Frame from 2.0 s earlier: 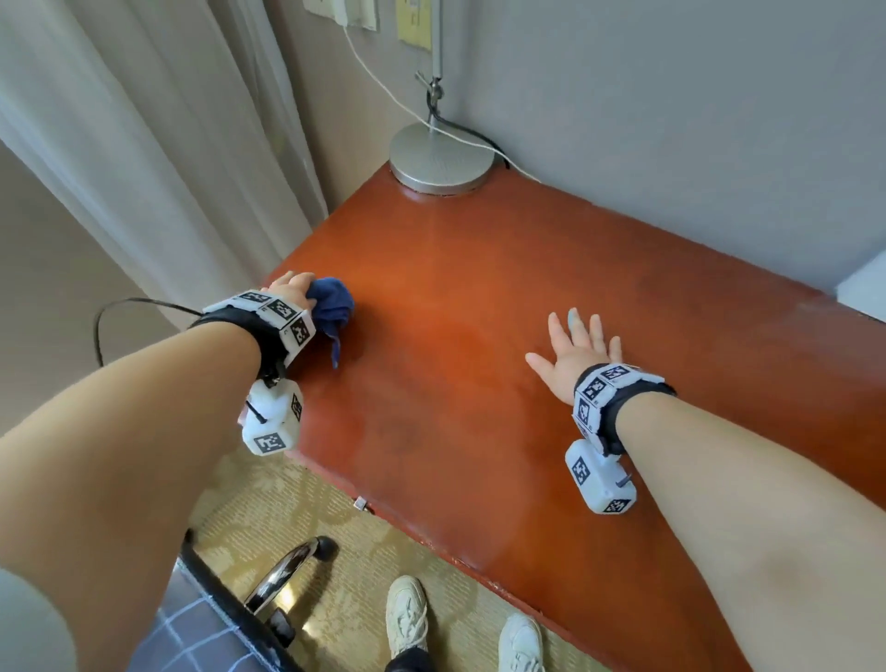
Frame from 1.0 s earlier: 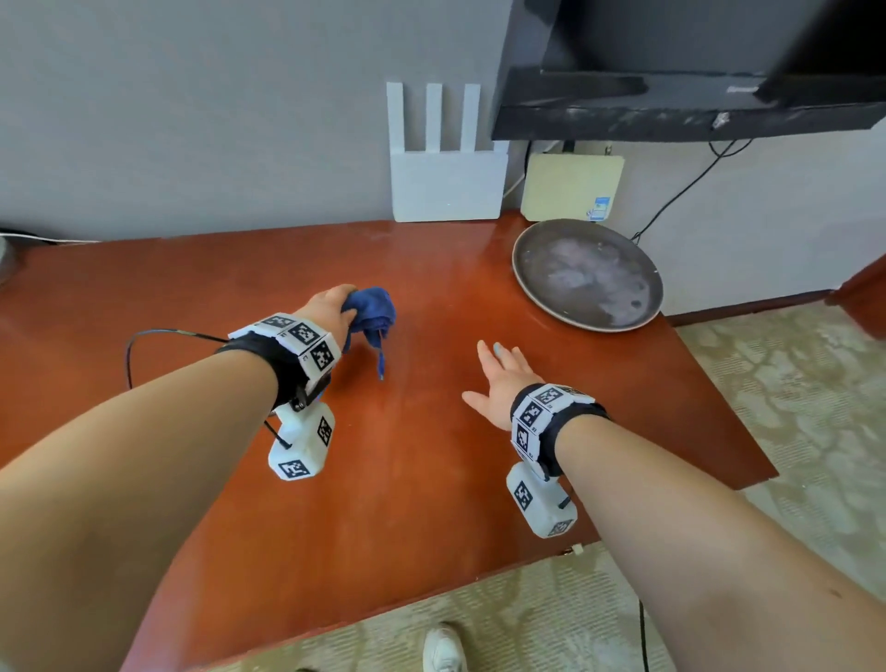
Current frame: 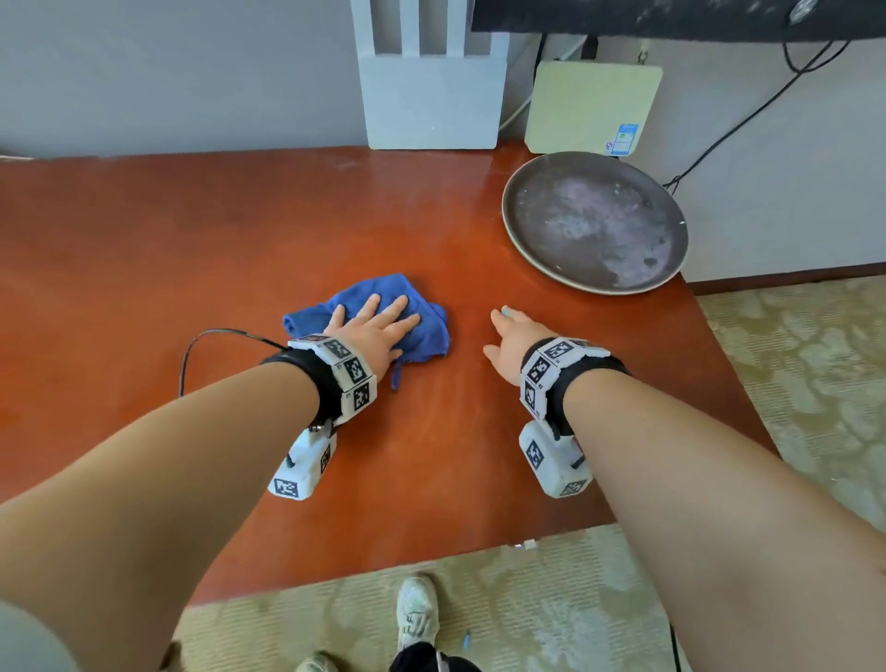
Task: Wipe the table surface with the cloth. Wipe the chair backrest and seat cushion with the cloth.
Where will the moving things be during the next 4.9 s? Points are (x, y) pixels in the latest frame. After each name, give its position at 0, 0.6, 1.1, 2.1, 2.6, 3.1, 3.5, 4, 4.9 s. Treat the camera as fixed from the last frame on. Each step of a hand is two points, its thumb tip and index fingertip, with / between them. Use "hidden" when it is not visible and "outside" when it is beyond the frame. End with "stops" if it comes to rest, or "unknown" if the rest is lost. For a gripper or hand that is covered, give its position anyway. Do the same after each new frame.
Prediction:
blue cloth: (381, 319) outside hidden hidden hidden hidden hidden hidden hidden
left hand: (397, 346)/(416, 310) outside/(303, 646) unknown
right hand: (488, 346)/(493, 309) (421, 619)/(437, 527) unknown

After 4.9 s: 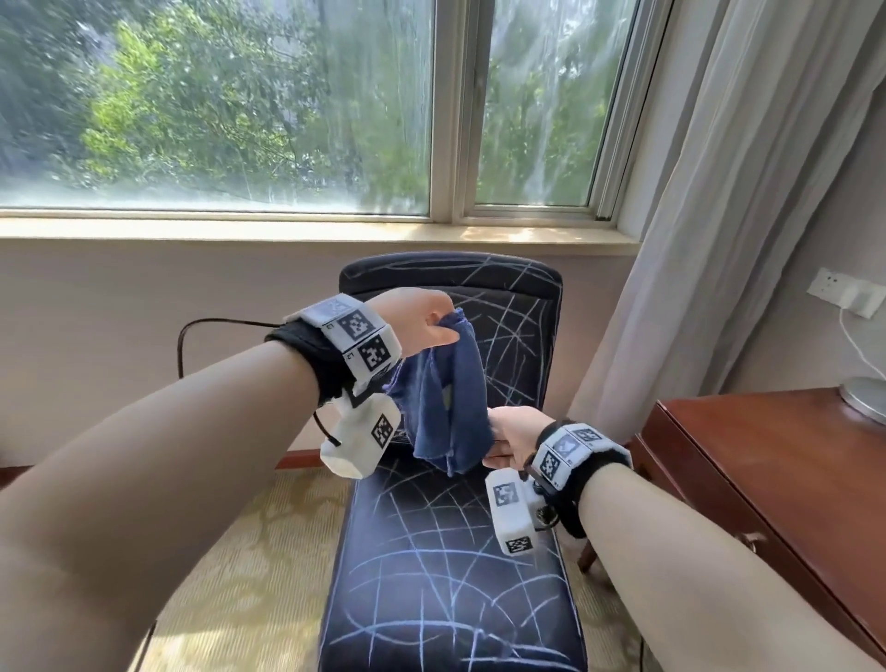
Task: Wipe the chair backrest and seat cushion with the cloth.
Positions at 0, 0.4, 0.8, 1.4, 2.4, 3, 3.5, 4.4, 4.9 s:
blue cloth: (446, 392) (441, 433) (479, 435) (479, 424) (441, 410) (421, 412) (411, 417) (408, 581) (407, 588)
black swivel chair with chalk marks: (450, 464) (450, 464) (450, 464) (450, 464) (450, 464) (450, 464) (450, 464) (450, 464) (448, 486)
left hand: (455, 326)/(443, 321) (401, 396)/(388, 400) (471, 385)/(469, 380) (450, 342)/(449, 350) (425, 310)/(448, 318) (338, 323)/(358, 333) (362, 394)/(354, 346) (394, 558)/(400, 557) (365, 586)/(348, 579)
right hand: (468, 411)/(469, 425) (490, 371)/(478, 360) (475, 367)/(459, 366) (510, 395)/(522, 398) (471, 385)/(481, 375) (449, 365)/(449, 364) (419, 337)/(413, 340) (530, 582)/(536, 575) (537, 599)/(573, 587)

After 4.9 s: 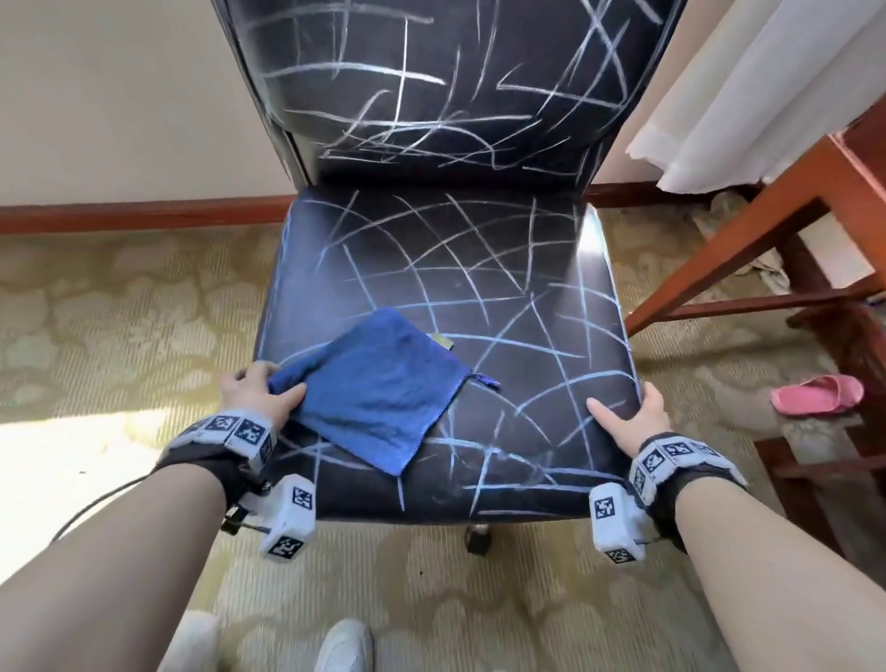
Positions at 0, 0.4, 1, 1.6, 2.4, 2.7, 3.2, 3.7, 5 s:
blue cloth: (378, 388) (377, 388) (380, 473) (393, 666) outside hidden hidden hidden hidden
black swivel chair with chalk marks: (446, 236) (441, 269) (453, 337) (492, 495) (609, 176) stops
left hand: (302, 388)/(276, 376) (311, 393)/(262, 388) (303, 487)/(247, 468) outside/(223, 658) outside unknown
right hand: (587, 404)/(643, 386) (592, 412)/(641, 410) (619, 508)/(670, 504) outside outside unknown

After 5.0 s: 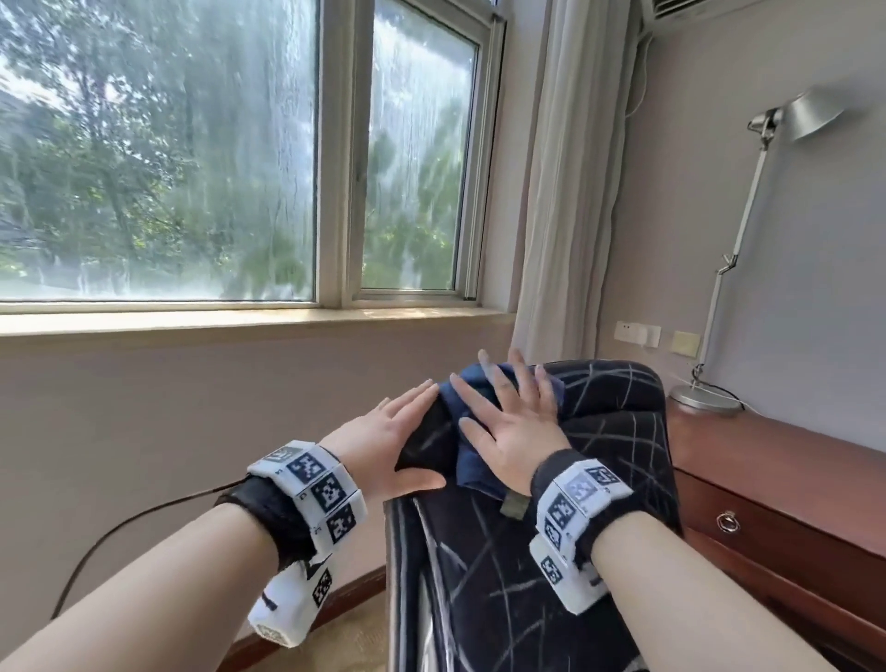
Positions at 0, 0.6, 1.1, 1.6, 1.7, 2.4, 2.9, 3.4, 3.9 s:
blue cloth: (496, 423) (545, 399) (591, 405) (611, 393) (634, 397) (571, 394) (507, 404) (508, 405) (479, 415)
left hand: (447, 472)/(437, 372) (457, 445)/(449, 374) (499, 416)/(466, 375) (522, 418)/(495, 357) (523, 418)/(498, 356) (495, 447)/(500, 366) (456, 460)/(430, 357) (446, 457)/(425, 364) (397, 495)/(377, 384)
right hand: (467, 422)/(446, 373) (467, 405)/(468, 357) (548, 408)/(555, 374) (564, 381)/(570, 344) (584, 373)/(590, 346) (536, 372)/(531, 349) (472, 383)/(459, 356) (465, 379)/(457, 368) (436, 387)/(427, 378)

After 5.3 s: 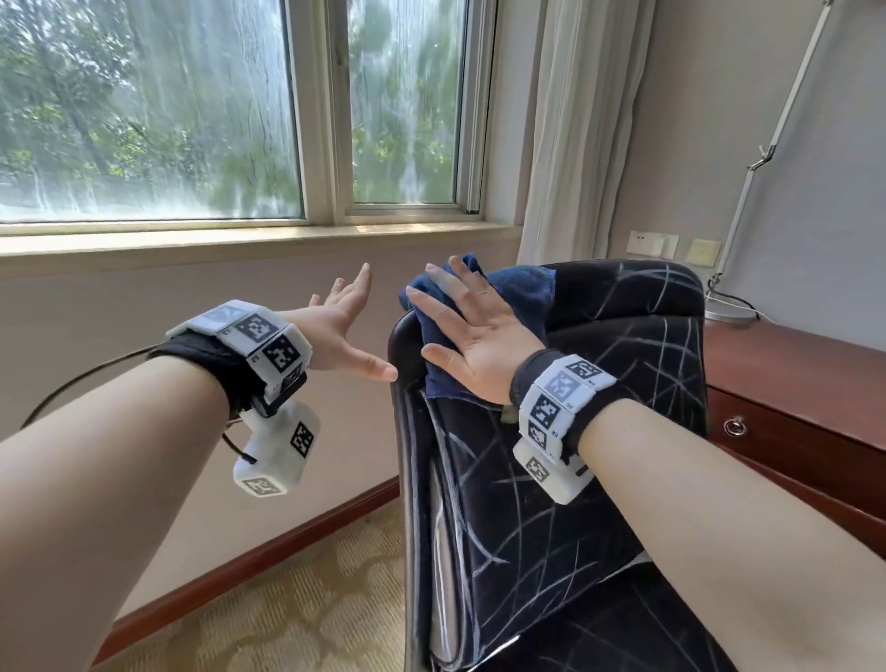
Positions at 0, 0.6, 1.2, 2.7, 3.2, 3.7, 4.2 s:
blue cloth: (478, 321) (544, 305) (568, 307) (796, 328) outside hidden hidden
black swivel chair with chalk marks: (554, 492) (554, 492) (554, 492) (765, 419) outside outside outside
left hand: (400, 376)/(368, 267) (462, 330)/(459, 275) (468, 323)/(464, 277) (664, 298)/(660, 256) outside outside outside
right hand: (423, 342)/(410, 282) (495, 286)/(497, 251) (542, 277)/(547, 250) (783, 274)/(800, 269) outside unknown

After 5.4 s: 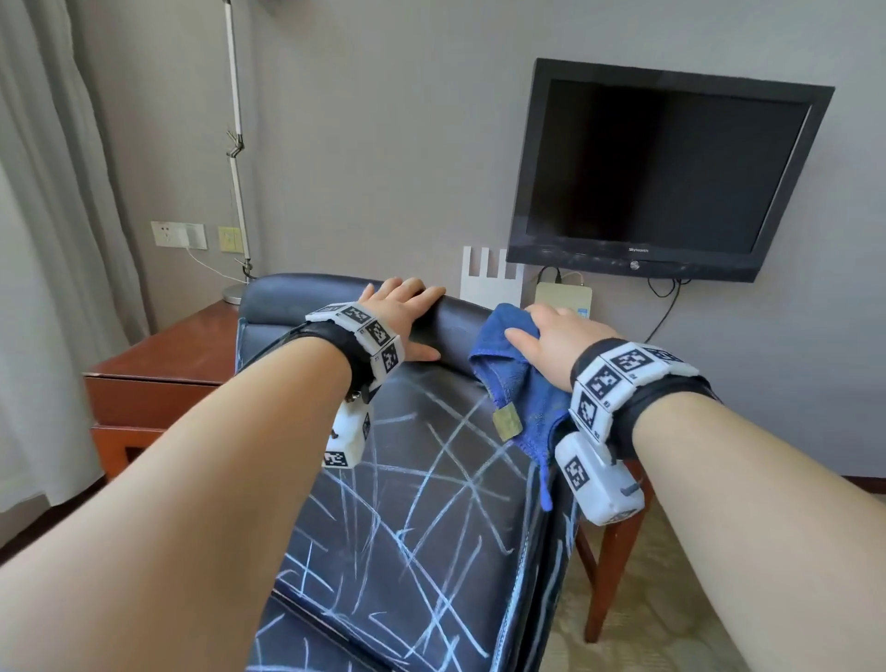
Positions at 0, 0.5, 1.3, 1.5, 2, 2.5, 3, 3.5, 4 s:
blue cloth: (523, 381) (431, 339) (444, 349) (469, 362) (425, 317) (432, 321) (352, 352) (380, 357) (383, 372)
black swivel chair with chalk marks: (401, 492) (362, 473) (326, 470) (327, 468) (318, 452) (317, 459) (315, 468) stops
left hand: (437, 351)/(441, 284) (397, 332)/(390, 272) (370, 326)/(359, 271) (370, 325)/(359, 269) (351, 324)/(342, 258) (317, 317)/(309, 256) (305, 328)/(298, 277) (353, 360)/(371, 317) (377, 391)/(395, 333)
right hand: (512, 325)/(528, 316) (424, 300)/(437, 280) (443, 316)/(453, 278) (476, 324)/(492, 298) (373, 288)/(385, 273) (426, 312)/(408, 283) (338, 328)/(350, 318) (426, 317)/(437, 291) (439, 318)/(450, 289)

